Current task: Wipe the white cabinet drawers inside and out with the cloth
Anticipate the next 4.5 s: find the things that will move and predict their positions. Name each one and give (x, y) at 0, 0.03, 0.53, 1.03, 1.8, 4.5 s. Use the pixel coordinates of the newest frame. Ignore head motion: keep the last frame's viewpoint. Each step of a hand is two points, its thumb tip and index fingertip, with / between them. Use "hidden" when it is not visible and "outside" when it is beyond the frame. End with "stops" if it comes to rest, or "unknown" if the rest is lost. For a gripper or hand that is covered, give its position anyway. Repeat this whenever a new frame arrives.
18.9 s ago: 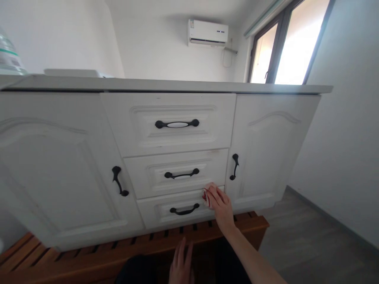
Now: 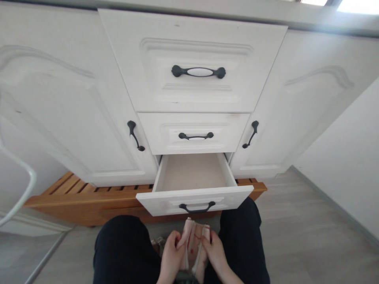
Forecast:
pink patterned cloth: (195, 245) (195, 246) (185, 243) (188, 243) (185, 235) hidden
white drawer with black handle: (195, 199) (195, 199) (195, 199) (195, 199) (195, 199) (194, 166)
left hand: (182, 242)/(179, 244) (183, 242)/(179, 244) (184, 234)/(183, 234) (181, 241)/(179, 239) unknown

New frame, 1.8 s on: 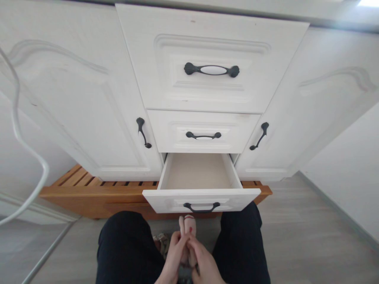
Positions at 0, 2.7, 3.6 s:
pink patterned cloth: (188, 234) hidden (161, 160)
white drawer with black handle: (201, 199) (199, 166) (195, 165)

